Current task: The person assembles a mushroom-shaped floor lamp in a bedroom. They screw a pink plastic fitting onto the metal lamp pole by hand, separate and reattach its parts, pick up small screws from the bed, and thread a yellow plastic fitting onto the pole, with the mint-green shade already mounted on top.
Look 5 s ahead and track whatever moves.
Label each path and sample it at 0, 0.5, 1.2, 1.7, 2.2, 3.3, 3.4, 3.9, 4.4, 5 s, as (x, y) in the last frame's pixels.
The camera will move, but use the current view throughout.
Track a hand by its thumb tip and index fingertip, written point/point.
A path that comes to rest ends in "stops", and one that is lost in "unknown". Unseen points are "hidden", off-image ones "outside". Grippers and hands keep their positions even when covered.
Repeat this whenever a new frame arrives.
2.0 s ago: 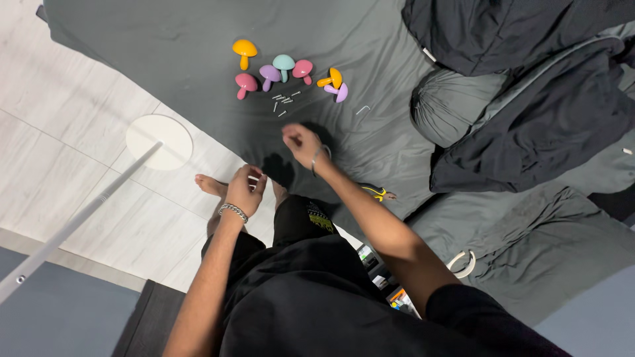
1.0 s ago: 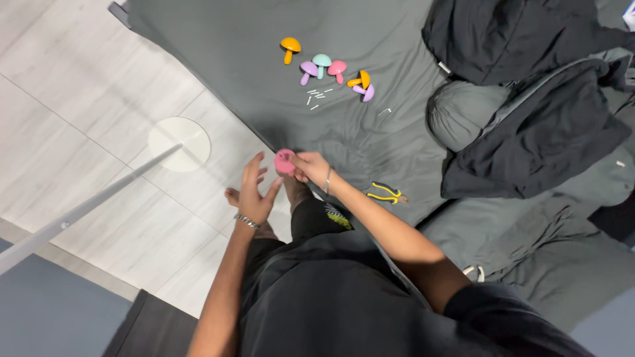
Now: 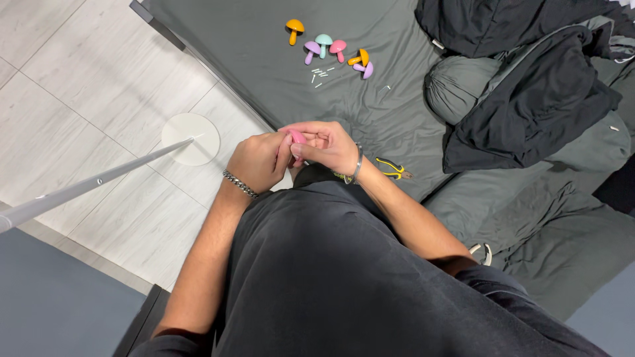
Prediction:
pink mushroom hook stem with disc: (294, 142) (223, 144) (296, 132) (302, 146) (296, 149) (258, 255) (258, 256) (284, 227) (294, 218) (293, 219)
pink mushroom cap: (299, 138) (335, 126) (336, 125) stops
small silver screw: (319, 85) (319, 85) (319, 85) (319, 85) (321, 95) (262, 259) (261, 260) (301, 226) (299, 218) (292, 208)
left hand: (291, 139)/(288, 147) (213, 136)/(225, 155) (299, 135)/(305, 135) (303, 151)/(303, 140) (294, 153)/(294, 140) (253, 263)/(253, 253) (252, 263)/(252, 254) (276, 236)/(274, 223) (286, 226)/(284, 214) (287, 226)/(285, 214)
right hand: (297, 148)/(282, 132) (326, 133)/(324, 119) (332, 131)/(335, 109) (323, 88)/(317, 73) (326, 88)/(323, 88) (267, 280)/(261, 279) (264, 284)/(260, 283) (304, 244)/(306, 239) (304, 237)/(306, 233) (320, 212)/(311, 209)

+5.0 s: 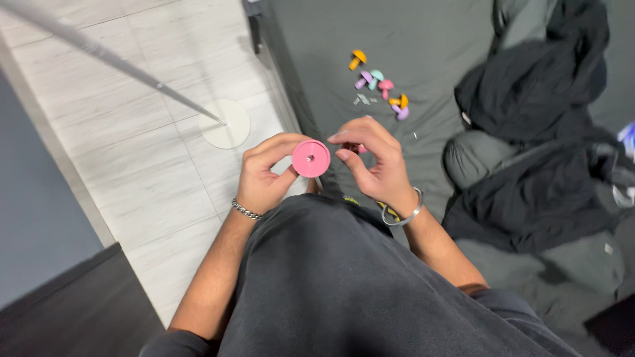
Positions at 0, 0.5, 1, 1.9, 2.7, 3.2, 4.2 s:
pink mushroom hook stem with disc: (311, 159) (356, 177) (400, 162) (352, 148) (199, 158) (196, 80) outside
small silver screw: (311, 159) (352, 180) (394, 166) hidden hidden hidden hidden
small silver Allen key: (415, 135) (415, 135) (413, 142) (373, 130) (202, 165) (215, 86) outside
left hand: (304, 162)/(309, 146) (350, 181)/(360, 168) (398, 165)/(403, 157) (347, 150)/(352, 138) (202, 160)/(192, 147) (197, 84)/(181, 61) outside
right hand: (338, 150)/(334, 142) (375, 179)/(374, 176) (414, 146)/(421, 135) (389, 135)/(387, 124) (209, 163)/(183, 155) (217, 68)/(178, 56) outside

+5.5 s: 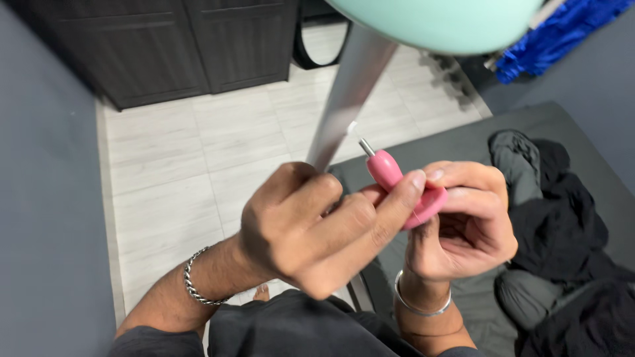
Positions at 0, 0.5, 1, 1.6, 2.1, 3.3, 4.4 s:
pink mushroom hook stem with disc: (402, 188) (372, 162) (372, 156) (378, 171) (375, 177) (372, 209) (371, 204)
small silver screw: (366, 148) (330, 130) (336, 123) (335, 140) (334, 146) (332, 180) (329, 176)
left hand: (386, 202)/(414, 176) (368, 179)/(389, 147) (348, 157)/(391, 137) (376, 183)/(385, 159) (373, 171)/(393, 164) (368, 215)/(395, 207) (362, 202)/(393, 201)
right hand: (415, 187)/(433, 193) (391, 172)/(404, 169) (394, 159)/(410, 158) (401, 171)/(420, 172) (390, 183)/(398, 192) (401, 204)/(425, 205) (381, 216)/(412, 222)

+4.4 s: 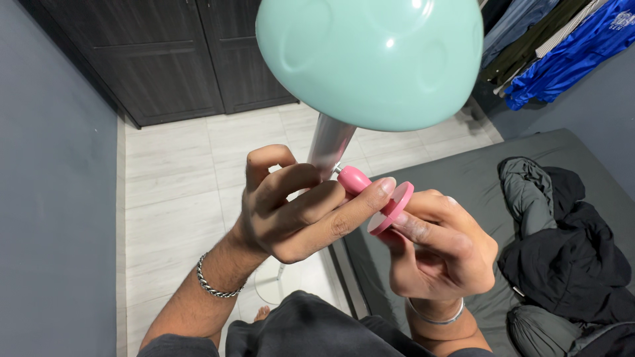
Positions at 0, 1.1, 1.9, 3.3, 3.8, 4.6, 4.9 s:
pink mushroom hook stem with disc: (373, 195) (369, 186) (370, 180) stops
small silver screw: (337, 170) (333, 161) (334, 156) (338, 162) (340, 157) hidden hidden
white pole stand with mint mushroom top: (327, 149) (327, 149) (327, 149) (327, 149) (327, 149) (331, 134) (329, 134)
left hand: (365, 195)/(392, 191) (365, 189)/(385, 178) (372, 180)/(384, 172) (365, 188)/(386, 177) (370, 179)/(392, 171) (365, 176)/(371, 146) (364, 180)/(364, 149)
right hand: (382, 209)/(408, 211) (381, 194)/(413, 189) (373, 208)/(409, 193) (391, 197)/(399, 206) (388, 195)/(409, 196) (399, 185)/(425, 180) (390, 182)/(417, 181)

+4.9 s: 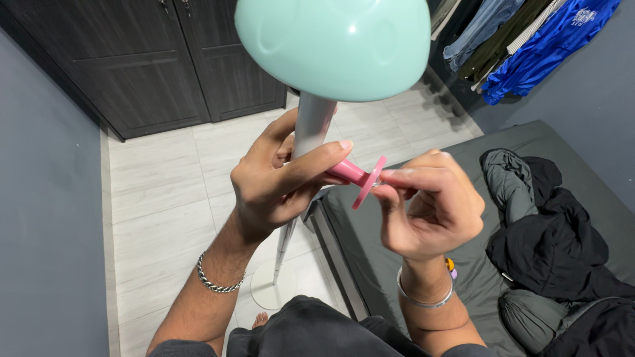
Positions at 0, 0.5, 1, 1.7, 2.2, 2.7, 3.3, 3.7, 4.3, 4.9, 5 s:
pink mushroom hook stem with disc: (356, 176) (362, 182) (369, 188) (372, 187) (365, 188) (364, 178) (348, 176) (340, 180) (347, 177) stops
small silver Allen key: (377, 183) (379, 197) (382, 213) (385, 204) (387, 198) (378, 201) (368, 181) (354, 193) (364, 186) stops
white pole stand with mint mushroom top: (311, 132) (312, 135) (319, 139) (323, 142) (314, 141) (318, 136) (303, 134) (297, 138) (302, 137) stops
left hand: (347, 174)/(344, 144) (349, 176)/(348, 149) (356, 181)/(354, 155) (356, 181)/(358, 155) (349, 183)/(349, 157) (352, 173)/(350, 147) (322, 162)/(335, 144) (323, 163)/(330, 144) (325, 166)/(333, 145) (333, 168)/(335, 147) (334, 169)/(333, 145)
right hand: (371, 174)/(395, 171) (381, 199)/(402, 184) (374, 193)/(400, 192) (396, 181)/(416, 184) (365, 205)/(392, 200) (375, 175)/(394, 182) (371, 162)/(385, 166) (337, 193)/(355, 197) (362, 176)/(378, 179) (364, 165)/(386, 169) (362, 170)/(379, 172)

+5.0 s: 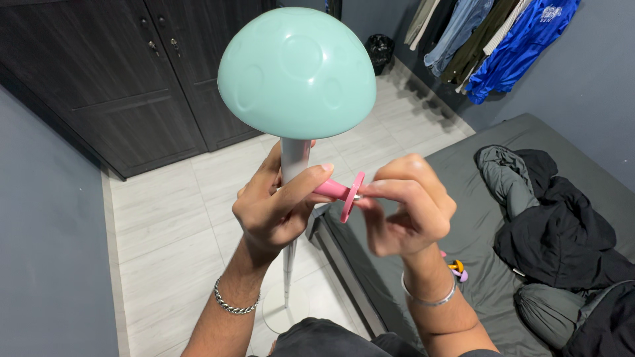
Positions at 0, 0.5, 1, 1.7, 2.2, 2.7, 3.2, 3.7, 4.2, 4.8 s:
pink mushroom hook stem with disc: (341, 192) (344, 194) (344, 193) (363, 184) (382, 181) (385, 180) (386, 182) (385, 181) (373, 182) (373, 195)
white pole stand with mint mushroom top: (295, 161) (297, 162) (298, 161) (318, 152) (345, 141) (354, 139) (355, 138) (351, 138) (336, 141) (335, 155)
left hand: (329, 185)/(324, 164) (330, 184)/(328, 165) (330, 186)/(326, 166) (351, 180)/(363, 167) (379, 177)/(381, 167) (381, 180)/(384, 169) (386, 179)/(381, 174) (386, 186)/(378, 172) (361, 176)/(359, 162) (363, 194)/(359, 173)
right hand: (354, 184)/(370, 184) (348, 209)/(368, 202) (364, 185)/(370, 186) (375, 175)/(393, 172) (379, 197)/(409, 183) (404, 174)/(420, 168) (392, 168)/(415, 175) (405, 175)/(422, 182) (382, 187)/(407, 177) (388, 183)/(411, 182)

